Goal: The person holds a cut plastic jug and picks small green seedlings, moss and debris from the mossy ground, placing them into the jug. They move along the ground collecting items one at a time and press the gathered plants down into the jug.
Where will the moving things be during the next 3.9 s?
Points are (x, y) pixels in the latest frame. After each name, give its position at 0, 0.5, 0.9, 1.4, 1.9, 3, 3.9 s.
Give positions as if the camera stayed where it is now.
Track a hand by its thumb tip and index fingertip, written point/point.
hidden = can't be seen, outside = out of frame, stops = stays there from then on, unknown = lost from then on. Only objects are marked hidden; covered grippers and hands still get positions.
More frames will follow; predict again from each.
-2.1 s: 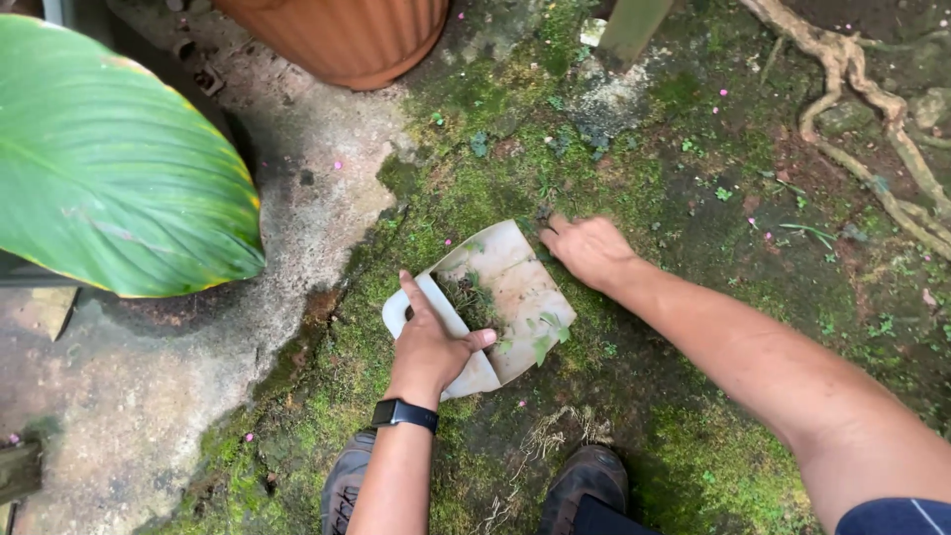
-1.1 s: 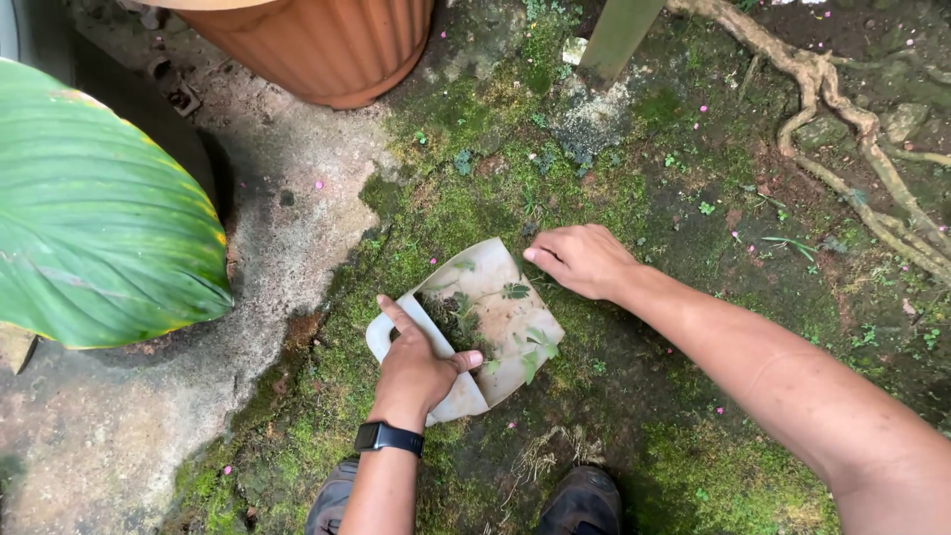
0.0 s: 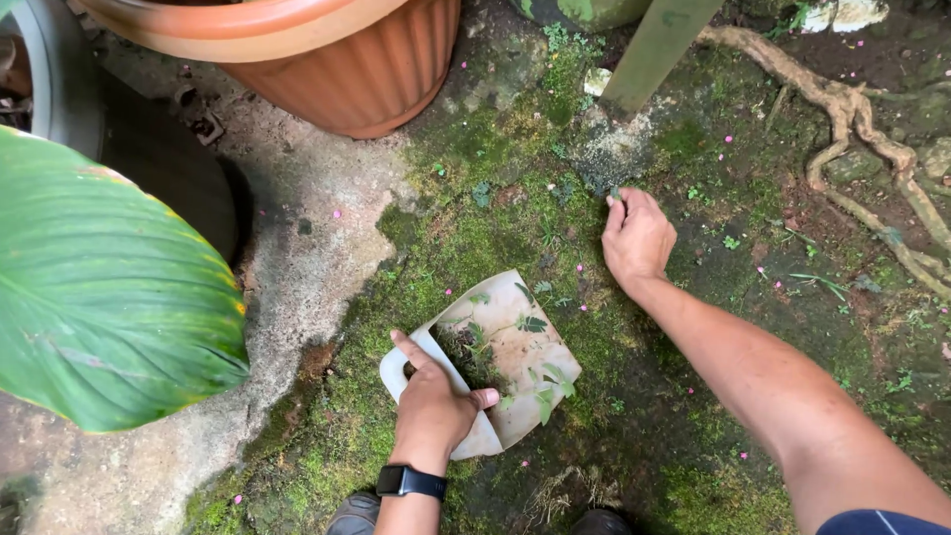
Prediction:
cut white plastic jug: (484, 361) (483, 359) (486, 367) (487, 365) (486, 368) (480, 373) (473, 379)
left hand: (497, 398)/(381, 337) (495, 394)/(379, 336) (497, 399)/(382, 341) (497, 398)/(382, 340) (499, 402)/(382, 342) (500, 403)/(378, 345) (472, 411)/(376, 369)
right hand: (619, 201)/(622, 200) (549, 303)/(514, 291) (600, 204)/(584, 176) (599, 190)/(587, 187) (571, 199)/(561, 195) (490, 194)/(492, 193) (581, 261)/(579, 243)

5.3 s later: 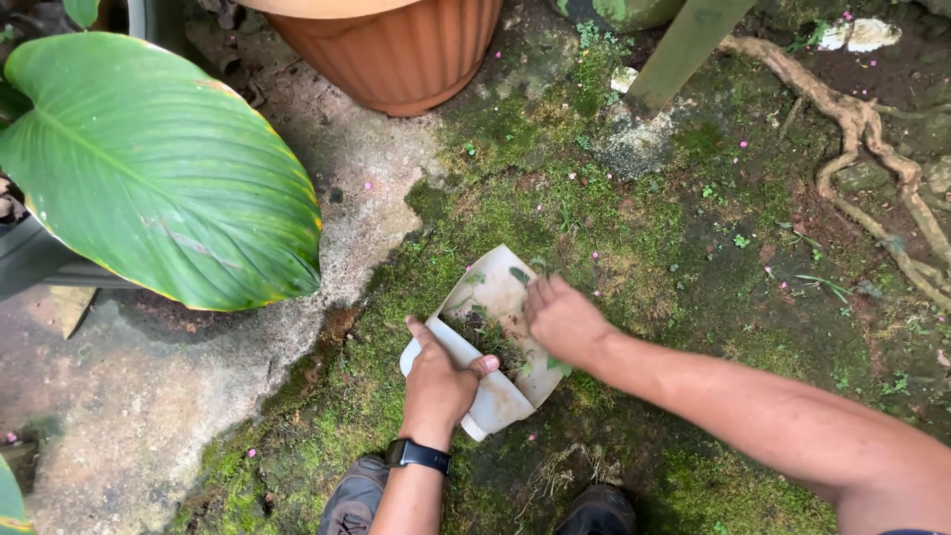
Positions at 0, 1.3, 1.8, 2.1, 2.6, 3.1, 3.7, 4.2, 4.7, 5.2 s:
cut white plastic jug: (489, 340) (495, 340) (492, 336) (493, 335) (491, 334) (495, 332) (502, 323) (503, 324) (503, 323) (503, 311)
left hand: (499, 360)/(400, 318) (495, 359)/(396, 315) (495, 356)/(393, 314) (495, 356)/(392, 315) (492, 355)/(389, 313) (494, 352)/(404, 299) (500, 341)/(421, 282) (504, 340)/(426, 282) (504, 341)/(425, 283) (494, 325)/(434, 261)
right hand: (551, 319)/(527, 296) (588, 222)/(575, 224) (541, 281)/(533, 283) (509, 220)/(504, 225) (481, 129)/(474, 136) (539, 274)/(530, 242) (608, 259)/(609, 240) (596, 243)/(592, 233) (557, 264)/(553, 271) (647, 336)/(646, 333)

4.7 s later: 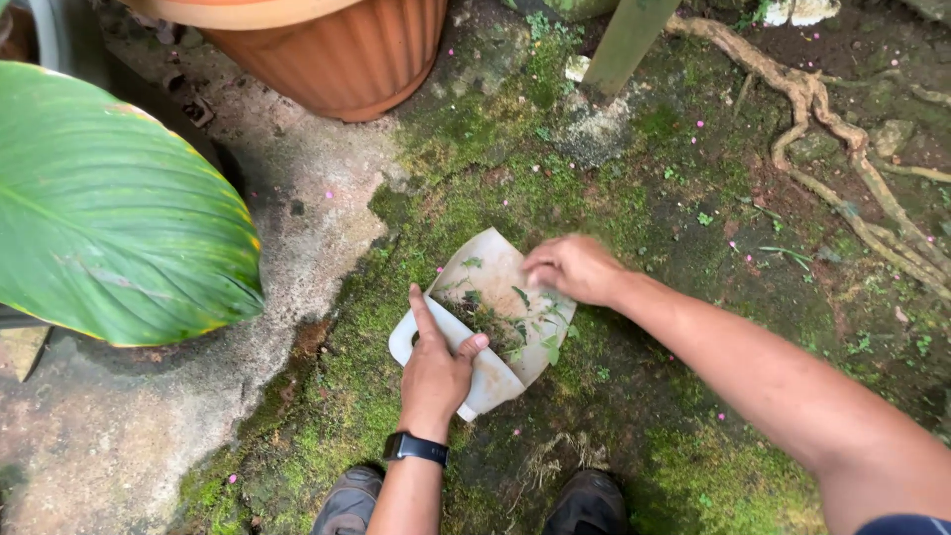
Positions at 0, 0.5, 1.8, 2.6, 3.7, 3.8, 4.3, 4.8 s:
cut white plastic jug: (484, 321) (484, 309) (484, 322) (500, 313) (503, 310) (503, 310) (506, 309) (507, 318)
left hand: (486, 339)/(403, 288) (475, 324)/(409, 265) (475, 328)/(419, 268) (503, 336)/(442, 257) (506, 336)/(443, 258) (506, 336)/(444, 258) (508, 331)/(446, 252) (508, 337)/(446, 260)
right hand: (535, 257)/(532, 264) (630, 322)/(628, 318) (651, 321)/(633, 320) (608, 299)/(605, 284) (639, 251)/(642, 244) (638, 254)/(635, 252) (589, 280)/(590, 278) (713, 235)/(721, 225)

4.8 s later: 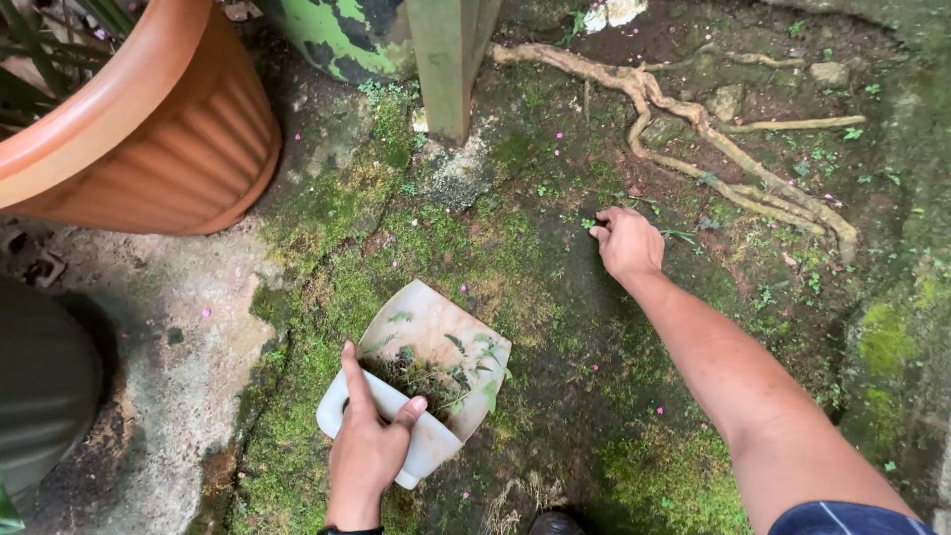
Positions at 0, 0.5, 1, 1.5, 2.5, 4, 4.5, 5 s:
cut white plastic jug: (418, 380) (420, 377) (420, 374) (420, 379) (419, 369) (579, 377) (576, 365) (578, 356)
long-bladed grass sprig: (681, 236) (681, 236) (681, 236) (681, 236) (681, 236) (681, 236) (681, 236) (662, 214)
left hand: (423, 400)/(337, 344) (427, 399)/(341, 341) (428, 398)/(341, 342) (428, 400)/(342, 345) (427, 393)/(339, 337) (585, 397)/(516, 328) (580, 382)/(514, 316) (584, 378)/(509, 317)
right hand: (598, 230)/(602, 219) (585, 196)/(584, 197) (561, 189)/(558, 188) (556, 215)/(548, 209) (464, 283)/(454, 281) (686, 298)/(681, 295) (693, 277)/(707, 261) (666, 229)/(666, 223)

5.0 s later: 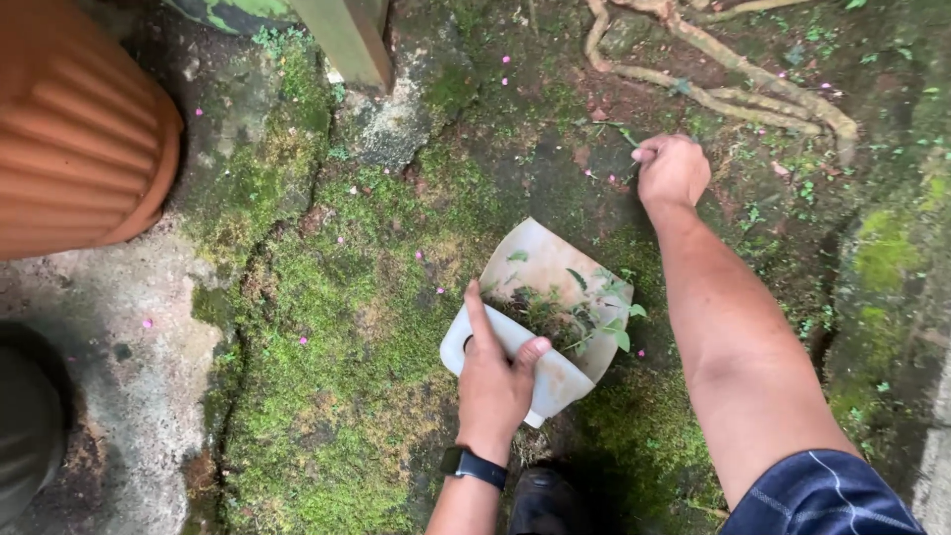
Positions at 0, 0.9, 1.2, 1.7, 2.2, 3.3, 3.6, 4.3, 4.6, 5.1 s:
cut white plastic jug: (539, 318) (542, 347) (527, 370) (461, 337) (519, 269) (514, 223) (526, 225) (531, 238) (532, 235) (527, 227)
left hand: (548, 342)/(459, 284) (557, 356)/(473, 296) (541, 377)/(448, 321) (475, 345)/(362, 307) (527, 289)/(423, 237) (529, 246)/(435, 202) (537, 239)/(441, 197) (539, 261)/(456, 197) (541, 259)/(456, 198) (536, 252)/(451, 195)
right hand: (639, 155)/(639, 149) (638, 292)/(602, 250) (806, 426)/(755, 322) (661, 404)/(651, 338) (744, 179)/(734, 143) (655, 91)/(646, 92) (628, 99)/(613, 97) (678, 166)/(680, 149) (656, 158)/(660, 149) (590, 189)/(580, 176)

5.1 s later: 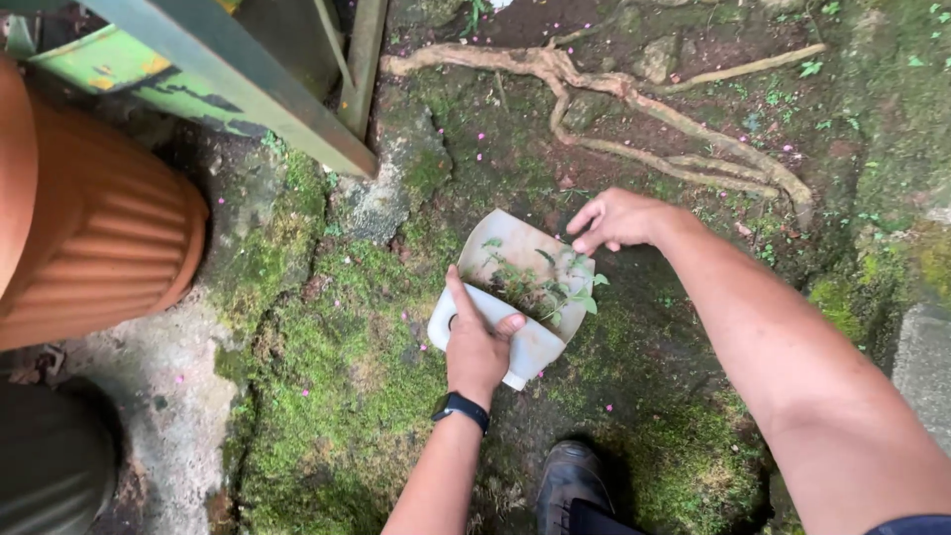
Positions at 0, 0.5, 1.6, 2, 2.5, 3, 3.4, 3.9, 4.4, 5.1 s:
cut white plastic jug: (513, 296) (516, 296) (508, 297) (511, 301) (507, 297) (506, 308) (510, 318) (508, 324) (503, 315) (511, 311)
left hand: (522, 318)/(441, 268) (524, 320)/(443, 269) (519, 320)/(436, 271) (522, 324)/(437, 274) (521, 317)/(432, 269) (443, 326)/(458, 327) (432, 349)/(446, 338) (492, 380)/(534, 350) (491, 372)/(534, 341) (502, 369)/(542, 335)
right hand: (580, 248)/(572, 235) (581, 202)/(579, 190) (564, 201)/(565, 189) (546, 194)/(544, 198) (537, 221)/(531, 225) (583, 243)/(573, 244) (653, 291)/(648, 293) (724, 279)/(710, 275) (666, 232)/(705, 220) (683, 207)/(676, 210)

